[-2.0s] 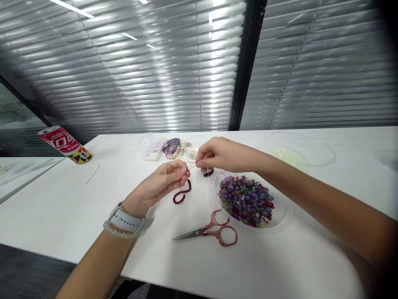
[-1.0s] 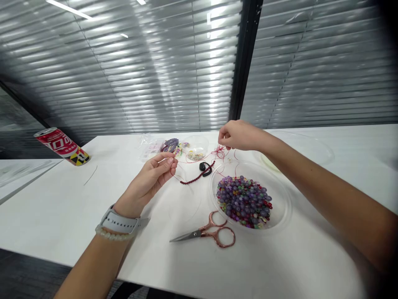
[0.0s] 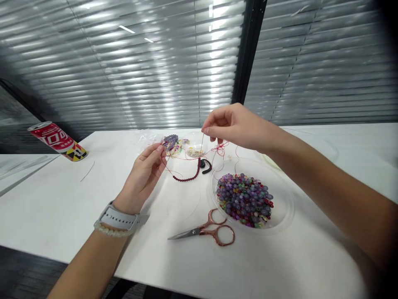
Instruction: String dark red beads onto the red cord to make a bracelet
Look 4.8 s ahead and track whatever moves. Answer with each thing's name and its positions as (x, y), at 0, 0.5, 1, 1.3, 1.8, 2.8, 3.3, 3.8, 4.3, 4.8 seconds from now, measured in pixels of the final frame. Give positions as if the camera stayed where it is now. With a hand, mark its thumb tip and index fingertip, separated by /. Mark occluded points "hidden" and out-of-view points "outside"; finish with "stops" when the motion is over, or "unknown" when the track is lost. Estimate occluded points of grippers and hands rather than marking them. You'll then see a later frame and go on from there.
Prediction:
red cord with dark red beads: (190, 179) (191, 181) (190, 187) stops
left hand: (165, 148)/(163, 146) (176, 154)/(166, 161) (177, 157)/(162, 165) (177, 156)/(172, 161) (175, 157)/(167, 163) (184, 161)/(182, 167) (186, 168)/(182, 176) (190, 166)/(188, 174) (185, 165)/(184, 168) (198, 179)/(196, 181)
right hand: (206, 135)/(205, 138) (221, 153)/(216, 151) (244, 201)/(247, 203) (239, 201)/(239, 207) (238, 194)/(236, 199) (195, 174)/(192, 179) (199, 166)/(195, 170) (195, 178)/(192, 184) (198, 168)/(195, 172) (196, 179)/(193, 187)

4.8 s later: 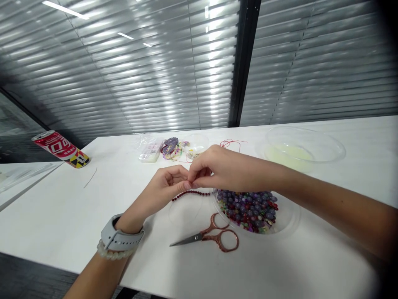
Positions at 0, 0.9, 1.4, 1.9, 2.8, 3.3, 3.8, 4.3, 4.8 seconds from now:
dark red bead: hidden (184, 158) (185, 160) (186, 160) (186, 161) (187, 163) (188, 165) (187, 170) (187, 170)
left hand: (198, 183)/(196, 185) (176, 168)/(176, 177) (178, 171)/(176, 181) (177, 170)/(175, 181) (177, 171)/(175, 181) (179, 170)/(176, 182) (182, 172)/(178, 184) (184, 174)/(182, 184) (175, 167)/(181, 172)
right hand: (196, 183)/(193, 192) (189, 159)/(184, 150) (190, 162)/(186, 155) (190, 162)/(186, 157) (191, 162)/(187, 157) (195, 163)/(186, 163) (196, 164)/(185, 165) (193, 170)/(181, 172) (194, 166)/(188, 175)

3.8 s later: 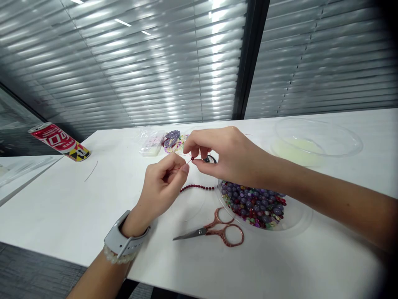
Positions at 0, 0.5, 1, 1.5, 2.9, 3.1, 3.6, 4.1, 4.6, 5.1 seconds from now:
red cord with dark red beads: (195, 186) (196, 187) (193, 186) (196, 185) (196, 186) (197, 186) (198, 188) (201, 189) (205, 190) (206, 189)
dark red bead: (192, 159) (191, 164) (191, 164) hidden (190, 196) (190, 196) (188, 196) (187, 197) (186, 197) hidden
left hand: (186, 166)/(182, 178) (188, 168)/(185, 178) (178, 160)/(185, 166) (191, 165)/(198, 166) (200, 168)/(196, 174) (201, 169)/(197, 175) (203, 173)/(200, 180) (206, 177)/(204, 183) (198, 172)/(194, 181) (205, 173)/(200, 186)
right hand: (201, 158)/(189, 159) (198, 164)/(185, 166) (199, 159)/(193, 169) (197, 159)/(191, 167) (276, 174)/(270, 184) (266, 177)/(259, 185) (251, 180)/(244, 189) (250, 178)/(241, 186) (226, 171)/(212, 175) (213, 173)/(211, 164)

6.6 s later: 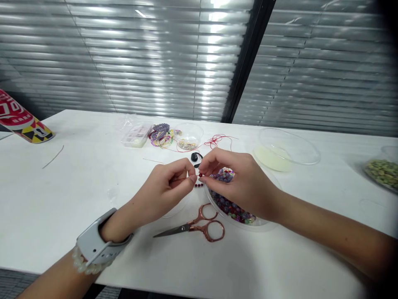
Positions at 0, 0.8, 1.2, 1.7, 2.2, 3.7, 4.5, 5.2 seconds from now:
red cord with dark red beads: (198, 185) (200, 184) (201, 184) (201, 184) (201, 184) (199, 186) (199, 185) (185, 183)
left hand: (194, 176)/(190, 186) (191, 181)/(193, 185) (193, 182)/(192, 189) (192, 183)/(192, 189) (193, 183)/(193, 186) (200, 176)/(196, 187) (200, 177)/(204, 180) (182, 156)/(182, 160)
right hand: (206, 177)/(202, 177) (212, 177)/(207, 181) (214, 178)/(208, 185) (214, 177)/(208, 185) (216, 178)/(203, 183) (222, 172)/(214, 191) (215, 169)/(215, 186) (219, 229)/(212, 244)

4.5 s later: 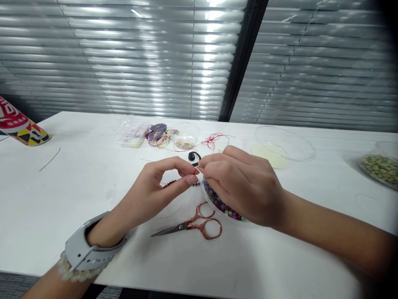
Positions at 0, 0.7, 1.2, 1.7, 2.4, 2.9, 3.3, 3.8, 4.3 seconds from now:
red cord with dark red beads: (193, 184) (181, 182) (181, 186) (190, 186) (185, 184) (196, 179) (210, 187) (202, 196) (197, 193)
clear bowl of mixed beads: (228, 207) (228, 207) (235, 185) (262, 193) (315, 208) stops
left hand: (195, 176)/(199, 179) (177, 156)/(178, 160) (179, 157)/(178, 162) (180, 158)/(180, 165) (152, 139)/(154, 141) (97, 121)/(93, 123) (148, 123)/(148, 128) (191, 125)/(188, 129) (192, 117)/(189, 123)
right hand: (209, 168)/(209, 185) (213, 226)/(207, 242) (227, 213)/(223, 212) unknown

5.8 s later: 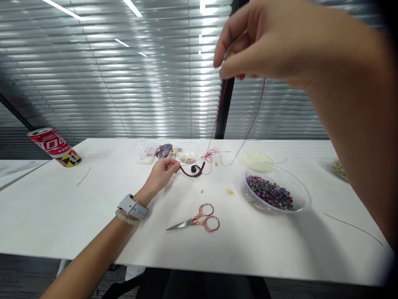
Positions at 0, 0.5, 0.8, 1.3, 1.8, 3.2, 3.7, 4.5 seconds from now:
red cord with dark red beads: (193, 175) (194, 187) (191, 185) (189, 181) (189, 181) (185, 177) (172, 191) (182, 207)
rose gold scissors: (193, 221) (193, 221) (193, 221) (193, 221) (193, 221) (213, 222) (222, 225) (219, 211)
left hand: (181, 163)/(181, 161) (186, 168)/(186, 166) (187, 167)/(185, 170) (187, 166)/(187, 167) (188, 164)/(188, 166) (193, 157)/(190, 163) (184, 175)/(181, 180) (190, 193)/(187, 202)
right hand: (228, 81)/(218, 78) (192, 128)/(185, 128) (178, 115)/(173, 113) (171, 110)/(165, 107) (171, 111)/(164, 108) (226, 225)/(228, 232) (238, 234)/(230, 231) (224, 217)/(216, 238)

